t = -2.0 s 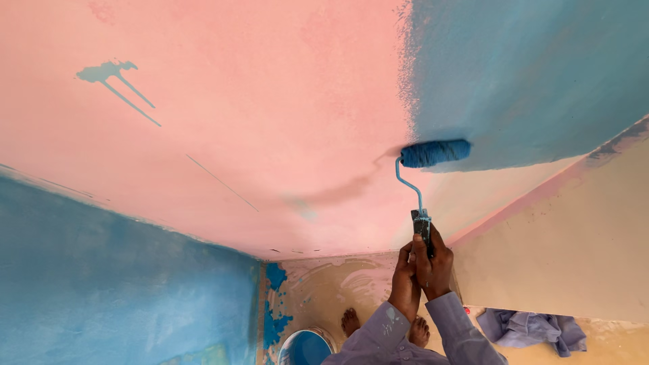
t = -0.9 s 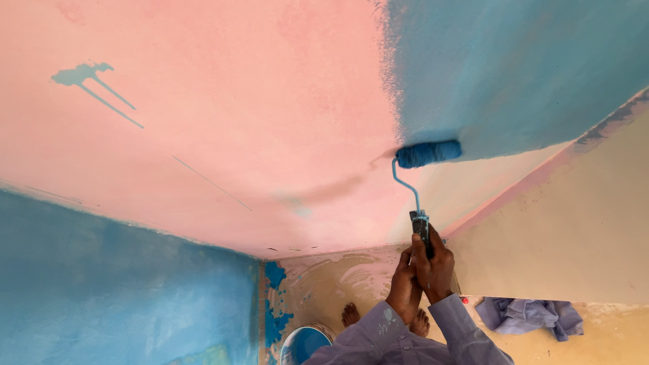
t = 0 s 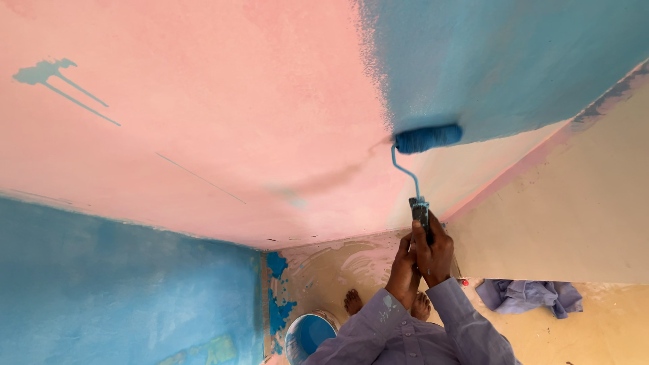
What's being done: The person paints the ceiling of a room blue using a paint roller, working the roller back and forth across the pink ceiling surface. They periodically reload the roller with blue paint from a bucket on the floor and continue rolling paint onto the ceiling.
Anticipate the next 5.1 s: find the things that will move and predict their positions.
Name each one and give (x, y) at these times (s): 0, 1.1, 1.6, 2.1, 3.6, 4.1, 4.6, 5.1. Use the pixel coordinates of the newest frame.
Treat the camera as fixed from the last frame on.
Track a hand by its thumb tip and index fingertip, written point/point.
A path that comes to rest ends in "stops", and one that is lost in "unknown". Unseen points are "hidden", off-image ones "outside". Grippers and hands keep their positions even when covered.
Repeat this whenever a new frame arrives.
blue paint roller with black handle: (427, 139) (438, 140) (475, 81) (454, 145) (506, 83) (485, 145) (564, 81) (522, 133)
left hand: (418, 247)/(421, 233) (431, 245)/(432, 232) (446, 214)/(452, 200) (444, 240)/(451, 232) (480, 224)/(479, 207) (470, 243)/(476, 239) (515, 231)/(518, 214) (500, 243)/(503, 234)
right hand: (417, 221)/(421, 210) (431, 222)/(434, 212) (467, 196)/(461, 176) (455, 222)/(450, 213) (503, 199)/(500, 182) (486, 225)/(481, 217) (548, 199)/(537, 185) (523, 217)/(513, 209)

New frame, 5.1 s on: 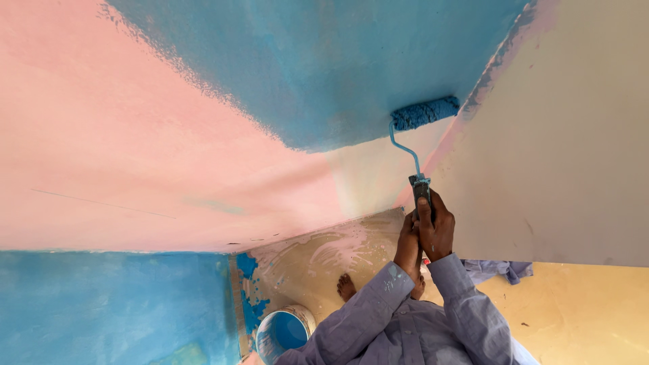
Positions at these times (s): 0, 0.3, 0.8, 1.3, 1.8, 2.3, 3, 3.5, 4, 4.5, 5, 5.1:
blue paint roller with black handle: (424, 114) (447, 81) (447, 102) (450, 99) (444, 116) (443, 115) (434, 111) (437, 93) (422, 113) (407, 117) (404, 74) (404, 69)
left hand: (419, 221)/(425, 212) (431, 212)/(438, 198) (445, 219)/(449, 206) (454, 225)/(455, 206) (449, 228)/(452, 212) (435, 215)/(455, 212) (426, 216)/(440, 210) (423, 211)/(432, 203) (413, 218)/(422, 209) (397, 221)/(409, 216) (391, 208)/(405, 195) (389, 210)/(403, 198)
right hand: (422, 197)/(420, 189) (440, 185)/(436, 172) (448, 191)/(446, 182) (455, 193)/(453, 181) (447, 200)/(447, 189) (445, 199)/(447, 189) (431, 197)/(433, 187) (427, 190)/(427, 178) (416, 197)/(416, 191) (402, 202)/(404, 190) (396, 189)/(399, 173) (393, 188)/(396, 172)

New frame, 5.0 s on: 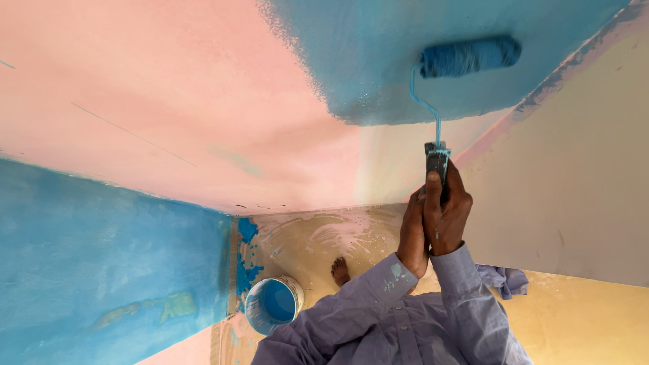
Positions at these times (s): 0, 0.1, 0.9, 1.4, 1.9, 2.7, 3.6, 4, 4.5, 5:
blue paint roller with black handle: (469, 58) (470, 53) (428, 71) (405, 104) (387, 115) (370, 114) (358, 124) (363, 113) (366, 113) (364, 119)
left hand: (419, 194)/(433, 185) (417, 196)/(431, 187) (396, 206)/(409, 197) (380, 212)/(391, 204) (361, 216)/(375, 209) (351, 211)/(366, 205) (338, 218)/(348, 209) (342, 218)/(350, 209) stops
right hand: (433, 175)/(436, 160) (431, 174)/(434, 159) (409, 183)/(412, 168) (387, 192)/(391, 180) (366, 198)/(372, 188) (352, 194)/(360, 182) (338, 200)/(343, 190) (341, 196)/(346, 188) stops

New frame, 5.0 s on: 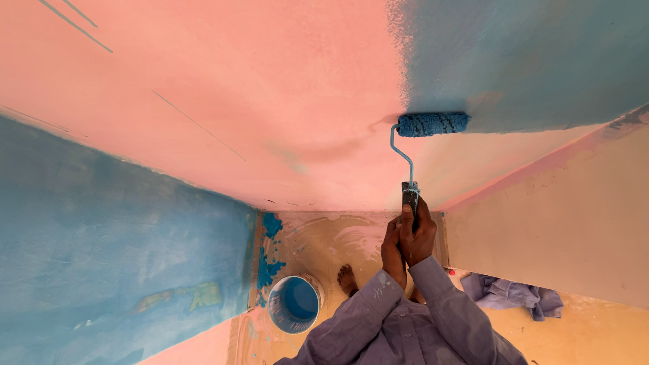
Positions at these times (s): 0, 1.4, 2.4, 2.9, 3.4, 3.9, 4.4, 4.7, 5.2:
blue paint roller with black handle: (432, 125) (450, 62) hidden hidden outside (456, 13) (432, 101) (443, 132) (431, 147)
left hand: (397, 227)/(406, 219) (397, 208)/(405, 190) outside outside (423, 72)/(447, 53) (402, 178)/(415, 167) (399, 209)/(405, 198) (419, 277)/(402, 223) (439, 287)/(406, 230)
right hand: (405, 206)/(408, 195) (404, 179)/(404, 172) unknown

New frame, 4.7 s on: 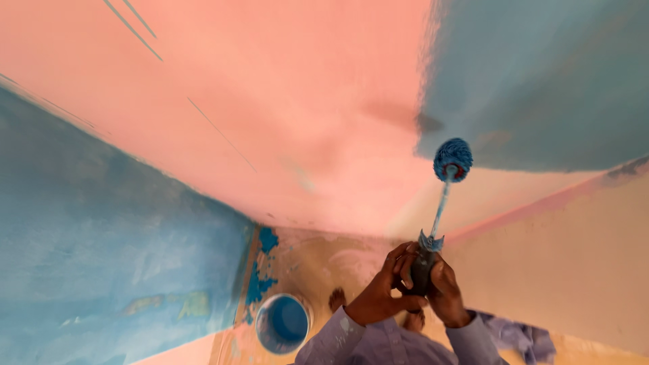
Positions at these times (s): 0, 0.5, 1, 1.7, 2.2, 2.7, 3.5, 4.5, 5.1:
blue paint roller with black handle: (452, 162) (440, 175) (440, 160) (456, 135) (441, 159) (443, 139) (451, 130) (435, 158) (453, 117)
left hand: (420, 301)/(406, 245) (439, 313)/(410, 253) (453, 294)/(424, 244) (457, 281)/(431, 231) (443, 286)/(434, 240) (437, 278)/(433, 233) (443, 272)/(439, 227) (428, 280)/(426, 238) (433, 266)/(437, 218)
right hand: (441, 262)/(411, 250) (441, 269)/(424, 251) (458, 245)/(436, 232) (467, 230)/(446, 219) (451, 234)/(437, 233) (451, 226)/(436, 224) (458, 220)/(442, 220) (444, 231)/(429, 232) (459, 212)/(443, 213)

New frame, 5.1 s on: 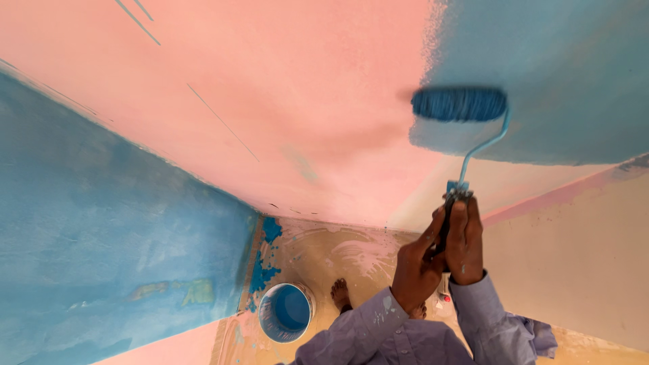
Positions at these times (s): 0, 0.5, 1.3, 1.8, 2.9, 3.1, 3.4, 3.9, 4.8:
blue paint roller with black handle: (459, 105) (474, 66) (494, 10) outside outside outside hidden hidden (485, 39)
left hand: (435, 257)/(440, 209) (440, 246)/(446, 193) (447, 229)/(454, 168) (447, 208)/(462, 136) (461, 149)/(491, 47) (456, 154)/(488, 49) outside (495, 120)/outside (445, 221)/(456, 169)
right hand: (462, 203)/(446, 204) (473, 186)/(455, 189) (483, 160)/(462, 164) (495, 129)/(475, 135) (539, 11)/(494, 50) (543, 13)/(491, 57) unknown

